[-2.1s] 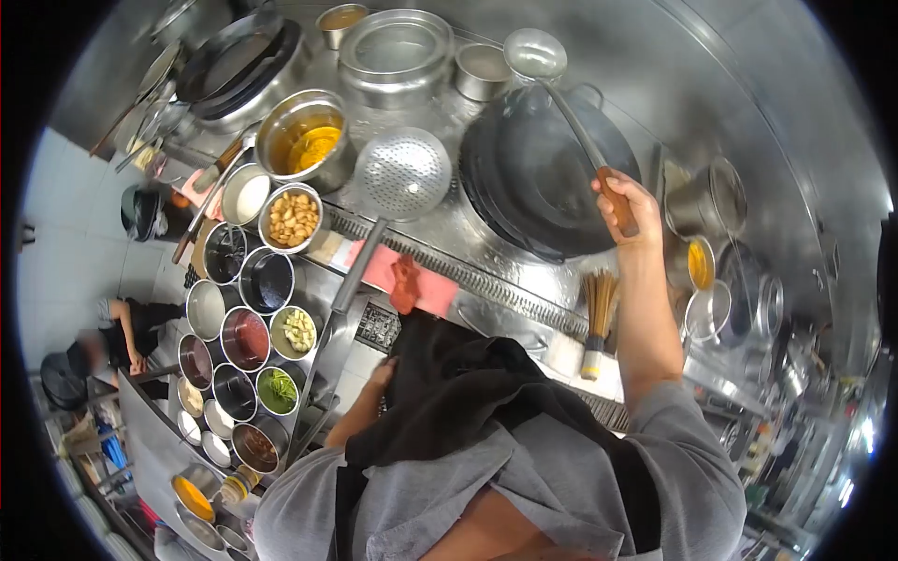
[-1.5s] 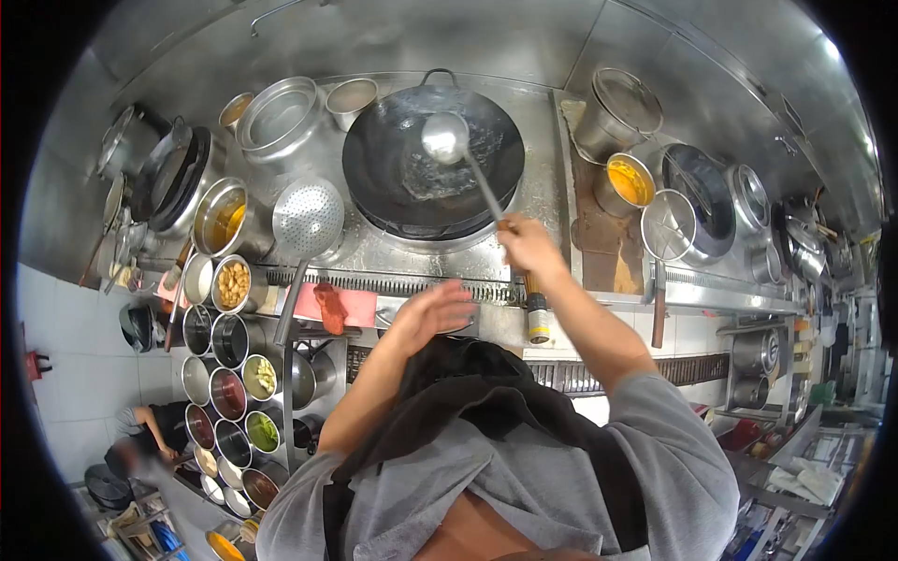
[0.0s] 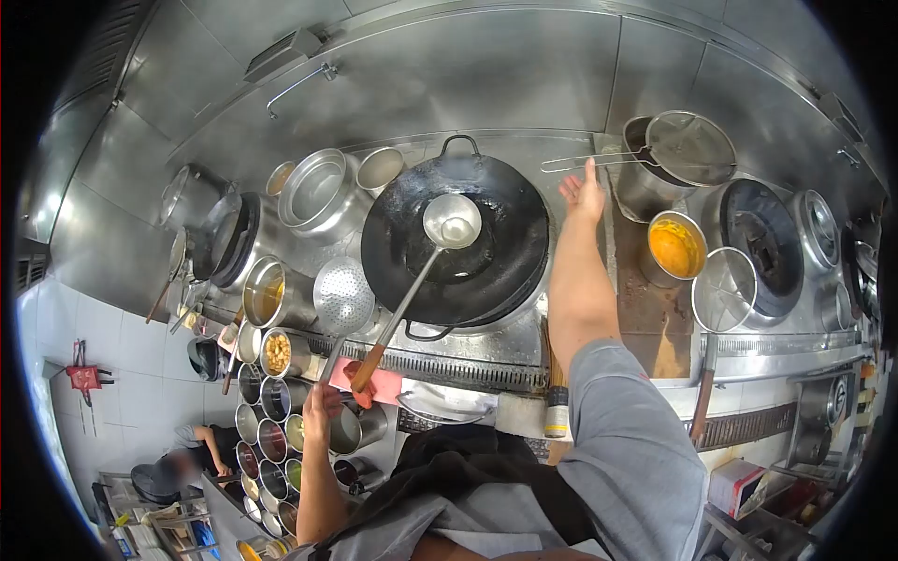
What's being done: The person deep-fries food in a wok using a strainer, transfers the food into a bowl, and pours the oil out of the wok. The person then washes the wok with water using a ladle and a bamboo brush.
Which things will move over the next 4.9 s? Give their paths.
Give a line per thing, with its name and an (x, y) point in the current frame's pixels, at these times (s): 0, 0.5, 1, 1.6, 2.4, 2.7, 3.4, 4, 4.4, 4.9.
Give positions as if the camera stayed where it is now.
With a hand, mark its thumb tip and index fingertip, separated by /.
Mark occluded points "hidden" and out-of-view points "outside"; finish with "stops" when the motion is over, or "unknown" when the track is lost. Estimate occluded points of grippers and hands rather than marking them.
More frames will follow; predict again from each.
steel ladle with wooden handle: (425, 271) (425, 271) (425, 271) (425, 271) (425, 271) (425, 271) (433, 269) (404, 289) (395, 271) (395, 278)
wire-handled mesh strainer: (679, 150) (628, 103) (564, 145) (664, 134) stops
bamboo wok brush: (557, 393) (557, 393) (557, 393) (557, 393) (557, 393) (557, 393) (556, 368) (549, 269) (442, 211) (452, 243)
left hand: (317, 385)/(329, 382) (371, 483)/(371, 485) (380, 456)/(380, 451) (396, 459)/(394, 458) (409, 455)/(418, 449) (391, 523)/(392, 523) (385, 364)/(375, 343) (326, 355)/(330, 343) (301, 324)/(308, 317) (302, 334)/(310, 323)
right hand: (589, 160)/(582, 174) (602, 199)/(620, 187) (603, 221)/(601, 210) (661, 226)/(663, 228) (535, 419)/(545, 413) (531, 415)/(541, 413) (550, 419)/(568, 406) (529, 353)/(546, 319) (451, 240)/(446, 216) (464, 257)/(460, 237)

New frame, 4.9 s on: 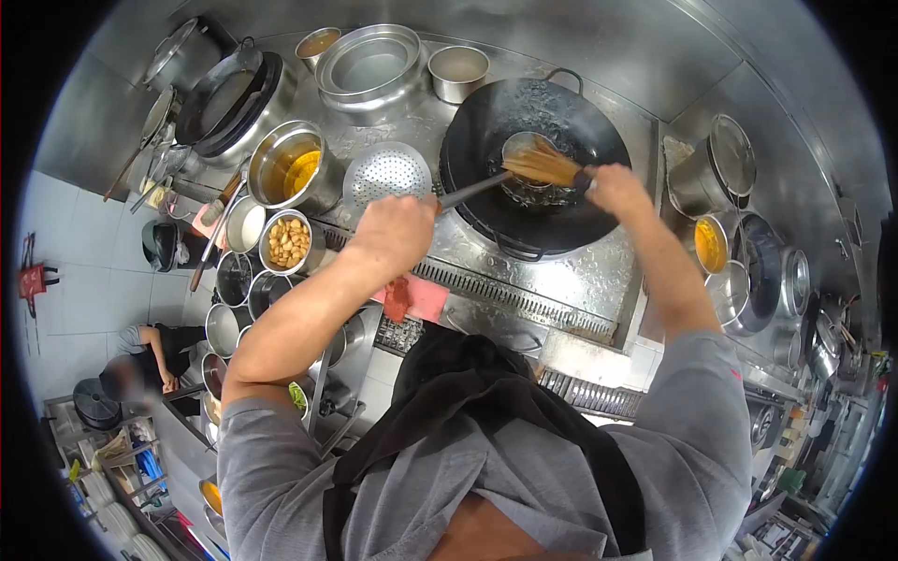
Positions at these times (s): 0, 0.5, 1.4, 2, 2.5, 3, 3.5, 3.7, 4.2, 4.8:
steel ladle with wooden handle: (485, 184) (479, 209) (494, 214) (505, 209) (521, 221) (530, 234) (587, 199) (656, 228) (632, 284) (611, 301)
bamboo wok brush: (550, 168) (581, 166) (584, 177) (578, 154) (565, 182) (577, 191) (668, 251) (681, 319) (683, 319) (556, 125)
left hand: (416, 224)/(424, 212) (398, 286)/(413, 295) (436, 302)/(446, 310) (483, 282)/(482, 279) (478, 292)/(473, 271) (503, 299)/(512, 300) (526, 302)/(526, 275) (592, 298)/(595, 264) (592, 351)/(595, 322) (392, 302)/(372, 284)
right hand: (593, 191)/(589, 170) (621, 206)/(624, 181) (623, 214)/(629, 193) (632, 218)/(631, 193) (632, 245)/(634, 215) (620, 248)/(628, 220) (689, 320)/(698, 302) (685, 378)/(688, 366) (677, 384)/(686, 368) (577, 152)/(581, 136)

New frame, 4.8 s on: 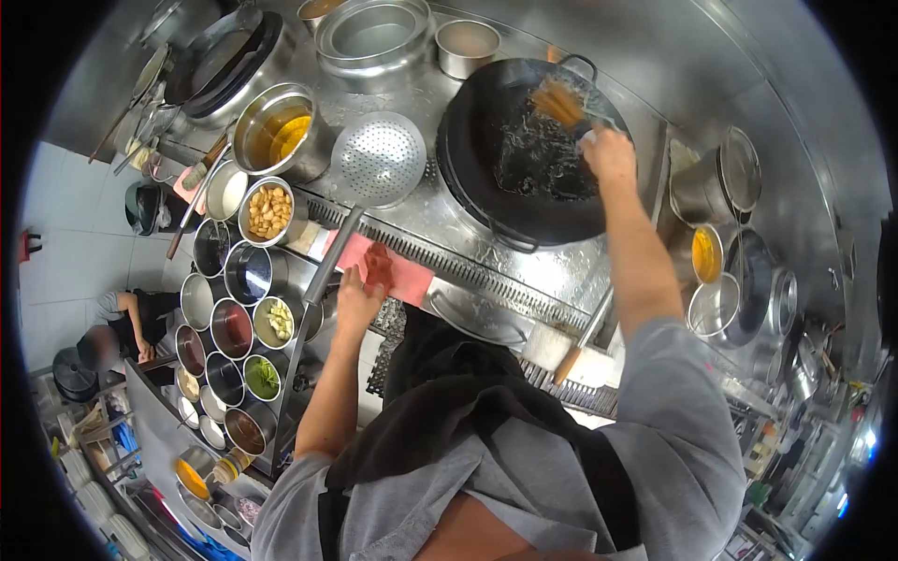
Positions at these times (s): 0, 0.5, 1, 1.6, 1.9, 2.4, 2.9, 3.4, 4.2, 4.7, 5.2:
bamboo wok brush: (565, 112) (598, 124) (596, 197) (508, 106) (591, 162) (545, 216) (638, 209) (618, 282) (541, 261) (634, 263) (575, 309)
black two-handled wok: (537, 151) (537, 151) (537, 151) (537, 151) (537, 151) (537, 151) (540, 150) (524, 168) (534, 143) (522, 151) (539, 149)
small red cloth: (377, 266) (382, 264) (375, 273) (383, 299) (369, 296) (410, 270) (497, 229) (448, 236) (417, 204) (414, 233) (488, 242)
left hand: (373, 283)/(354, 262) (385, 272)/(368, 240) (384, 271)/(380, 255) (389, 292)/(396, 285) (380, 292)/(383, 284) (428, 261)/(430, 258) (517, 222)/(516, 226) (471, 244)/(473, 237) (430, 230)/(428, 186) (430, 252)/(417, 212) (502, 245)/(501, 234)
right hand: (587, 143)/(593, 127) (611, 164)/(622, 148) (643, 234)/(645, 209) (536, 145)/(549, 130) (630, 193)/(636, 172) (609, 247)/(608, 217) (684, 263)/(693, 241) (658, 348)/(669, 324) (584, 325)/(592, 299) (649, 325)/(661, 308) (559, 359)/(575, 341)

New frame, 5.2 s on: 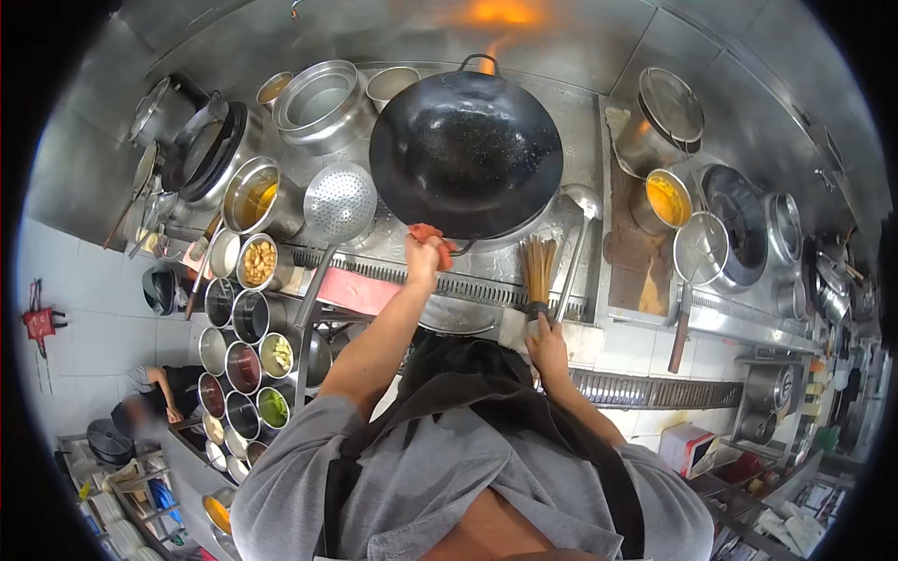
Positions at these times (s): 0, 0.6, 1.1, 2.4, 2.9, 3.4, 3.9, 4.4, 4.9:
steel ladle with wooden handle: (577, 255) (587, 249) (399, 72) (510, 155) (466, 196) (374, 167) (264, 136) (265, 138) (257, 134)
wire-handled mesh strainer: (671, 108) (671, 108) (671, 108) (671, 108) (671, 108) (672, 107) (526, 121) (528, 141) (491, 167)
small red cloth: (432, 243) (419, 241) (354, 281) (354, 292) stops
left hand: (437, 237)/(434, 229) (403, 215)/(413, 230) (350, 287)/(335, 271) (477, 370)/(478, 367) (481, 258)/(485, 252) (381, 262)/(376, 251) (274, 194)/(275, 193) (277, 187)/(277, 184) (267, 174)/(267, 174)
right hand: (531, 335)/(543, 314) (578, 325)/(584, 322) (413, 131)/(415, 114) (545, 210)/(544, 202) (562, 215)/(560, 199) (673, 185)/(678, 193) (572, 253)/(574, 238) (549, 280)/(561, 263) (523, 268)/(529, 258)

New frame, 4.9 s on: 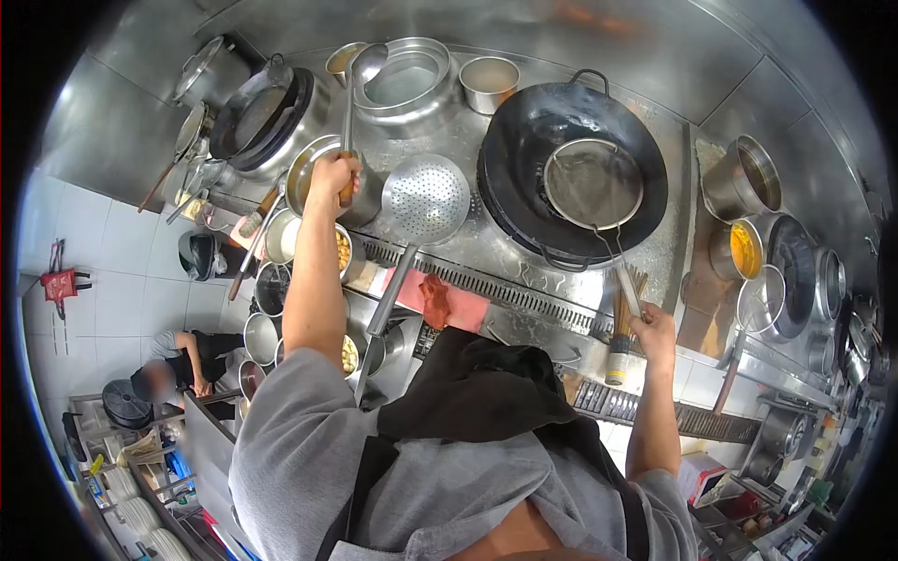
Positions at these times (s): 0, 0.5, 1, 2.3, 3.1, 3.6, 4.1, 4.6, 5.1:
steel ladle with wooden handle: (348, 115) (399, 83) (415, 78) (379, 84) (367, 20) (377, 86) (406, 88) (423, 41) (389, 47)
wire-handled mesh strainer: (595, 191) (575, 172) stops
left hand: (358, 164)/(358, 165) (403, 96)/(398, 98) (383, 90)/(409, 96) (360, 145)/(360, 137) (344, 73)/(343, 73) (354, 127)/(354, 130) (400, 100)/(394, 102) (404, 34)/(395, 41) (388, 81)/(380, 86)
right hand: (634, 318)/(638, 306) (645, 394)/(642, 395) (594, 415)/(593, 419) (581, 376)/(586, 376) (582, 373)/(587, 375) (583, 374)/(586, 380) (580, 423)/(577, 432) (589, 429)/(586, 436) (610, 434)/(608, 441)

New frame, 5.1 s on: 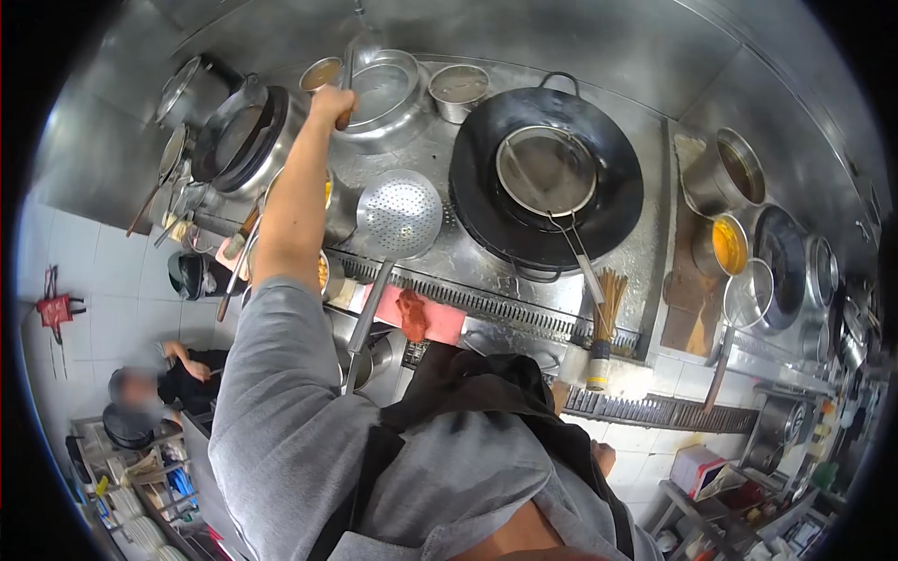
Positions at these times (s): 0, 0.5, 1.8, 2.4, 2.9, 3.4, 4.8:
steel ladle with wooden handle: (351, 67) (330, 121) (395, 66) (406, 95) (362, 158) (398, 188) (312, 287)
bamboo wok brush: (605, 325) (605, 325) (613, 323) (684, 189) (646, 309) (635, 279) (584, 338)
left hand: (351, 102)/(344, 107) (312, 129)/(312, 136) (370, 71)/(370, 76) (382, 163)/(374, 153) (355, 253)/(351, 247) (376, 263)/(376, 255) (310, 368)/(309, 332)
right hand: (595, 439)/(593, 446) (596, 431)/(595, 437) (613, 368)/(635, 350) (696, 236)/(709, 217) (684, 335)/(682, 311) (648, 318)/(654, 300) (615, 365)/(599, 344)

